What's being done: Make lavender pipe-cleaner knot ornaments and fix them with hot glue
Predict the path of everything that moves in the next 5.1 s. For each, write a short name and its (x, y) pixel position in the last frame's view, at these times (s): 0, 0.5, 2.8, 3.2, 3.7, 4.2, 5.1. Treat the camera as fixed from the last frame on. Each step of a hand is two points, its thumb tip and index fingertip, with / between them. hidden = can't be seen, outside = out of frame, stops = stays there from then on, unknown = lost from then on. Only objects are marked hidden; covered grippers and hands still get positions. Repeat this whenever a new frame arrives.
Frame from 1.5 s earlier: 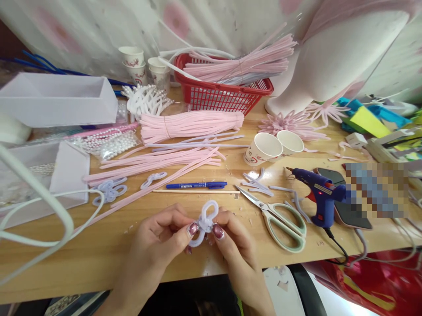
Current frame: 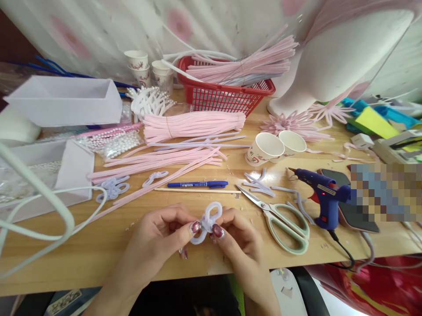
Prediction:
lavender pipe-cleaner knot with two large loops: (207, 223) (209, 225) (215, 240) (215, 234) (206, 236) (196, 223) (188, 226)
right hand: (213, 224)/(210, 231) (217, 225)/(215, 232) (214, 238)/(210, 239) (214, 237)/(210, 238) (207, 235)/(211, 248) (201, 224)/(200, 233) (177, 290)/(191, 295)

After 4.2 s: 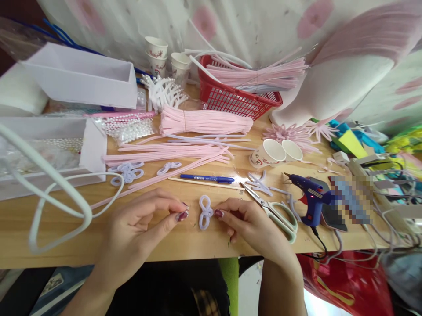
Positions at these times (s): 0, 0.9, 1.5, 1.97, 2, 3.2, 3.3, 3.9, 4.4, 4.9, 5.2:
lavender pipe-cleaner knot with two large loops: (206, 212) (213, 211) (213, 211) (213, 211) (213, 211) (207, 208) (207, 208) (207, 210) (210, 209) (215, 216) (215, 216)
left hand: (180, 211)/(183, 213) (222, 243)/(211, 245) (222, 244)/(217, 251) (179, 196)/(178, 182) (179, 197)/(177, 185) (202, 208)/(207, 201) (202, 208)/(207, 201) (202, 212)/(206, 204) (204, 209)/(209, 202) (236, 242)/(245, 241) (236, 274)/(228, 287)
right hand: (214, 213)/(211, 221) (214, 259)/(226, 263) (223, 250)/(231, 263) (256, 224)/(264, 220) (262, 223)/(267, 217) (219, 213)/(211, 212) (219, 213)/(211, 212) (225, 213)/(216, 209) (233, 212)/(224, 216) (238, 236)/(234, 247) (231, 271)/(231, 278)

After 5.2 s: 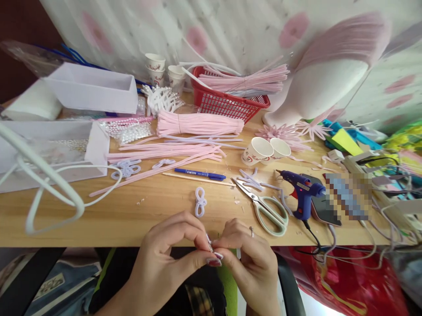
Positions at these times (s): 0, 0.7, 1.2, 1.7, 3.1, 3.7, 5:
left hand: (217, 251)/(208, 259) (180, 217)/(161, 217) (176, 188)/(176, 195) (190, 205)/(196, 198) (195, 208)/(189, 210) (191, 214)/(174, 224) (192, 215)/(176, 228)
right hand: (213, 249)/(213, 255) (222, 221)/(219, 237) (198, 212)/(209, 210) (214, 208)/(209, 206) (216, 207)/(211, 217) (201, 220)/(204, 222) (205, 220)/(208, 224)

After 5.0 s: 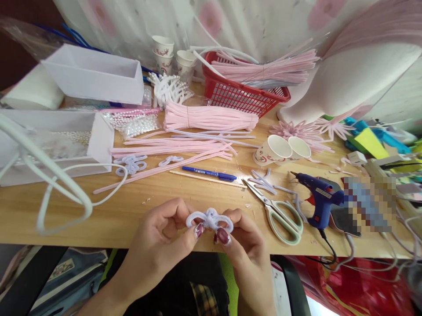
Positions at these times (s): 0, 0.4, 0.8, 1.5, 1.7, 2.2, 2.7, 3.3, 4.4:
lavender pipe-cleaner knot with two large loops: (210, 219) (212, 222) (211, 223) (209, 222) (209, 222) (209, 219) (208, 219) (205, 216) (152, 184)
left hand: (203, 223)/(185, 236) (206, 226)/(188, 239) (207, 228)/(187, 239) (204, 229)/(185, 240) (203, 228)/(184, 239) (203, 224)/(183, 235) (202, 224)/(184, 234) (205, 216)/(193, 203) (127, 193)/(128, 181)
right hand: (217, 229)/(219, 233) (220, 228)/(223, 240) (226, 233)/(222, 240) (216, 229)/(220, 239) (218, 228)/(222, 239) (219, 224)/(222, 236) (219, 228)/(220, 238) (223, 219)/(219, 233) (227, 202)/(225, 213)

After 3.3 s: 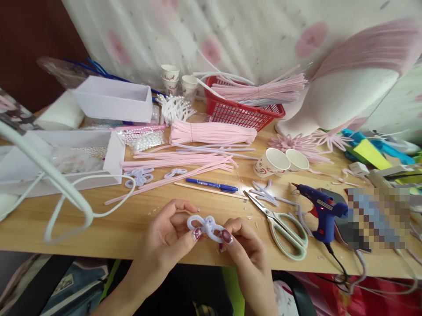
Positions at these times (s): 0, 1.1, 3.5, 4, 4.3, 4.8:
lavender pipe-cleaner knot with two large loops: (208, 227) (158, 196) stops
left hand: (207, 227)/(196, 214) (134, 204)/(136, 192) (188, 257)/(200, 244) (186, 233)/(199, 232) (166, 212)/(181, 212) (161, 157)/(172, 158)
right hand: (224, 230)/(221, 244) (228, 214)/(227, 224) unknown

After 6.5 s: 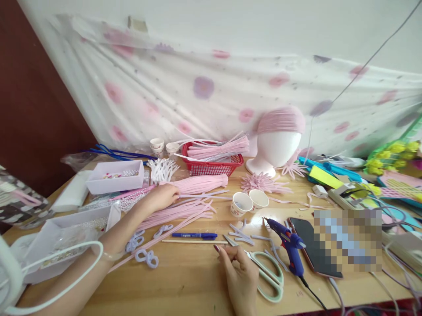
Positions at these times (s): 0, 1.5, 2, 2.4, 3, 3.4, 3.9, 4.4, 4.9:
few straight lavender pipe cleaners: (201, 196) (205, 188) (205, 192) (203, 189) (204, 196) (191, 197) stops
pair of long pink pipe cleaners: (163, 237) (163, 237) (163, 237) (163, 237) (163, 237) (163, 237) (169, 233) (173, 216) (176, 210)
left hand: (182, 201)/(182, 196) (187, 193)/(187, 187) (190, 198)/(190, 193) (189, 197)/(188, 191) (188, 205)/(188, 202) (144, 234)/(148, 238) (115, 266)/(116, 278) (126, 241)/(131, 244) (143, 215)/(152, 206)
right hand: (218, 246)/(220, 255) (217, 245)/(214, 254) (220, 245)/(215, 260) (216, 249)/(221, 278) (216, 246)/(220, 275) (220, 247)/(213, 241) (209, 252)/(204, 249) stops

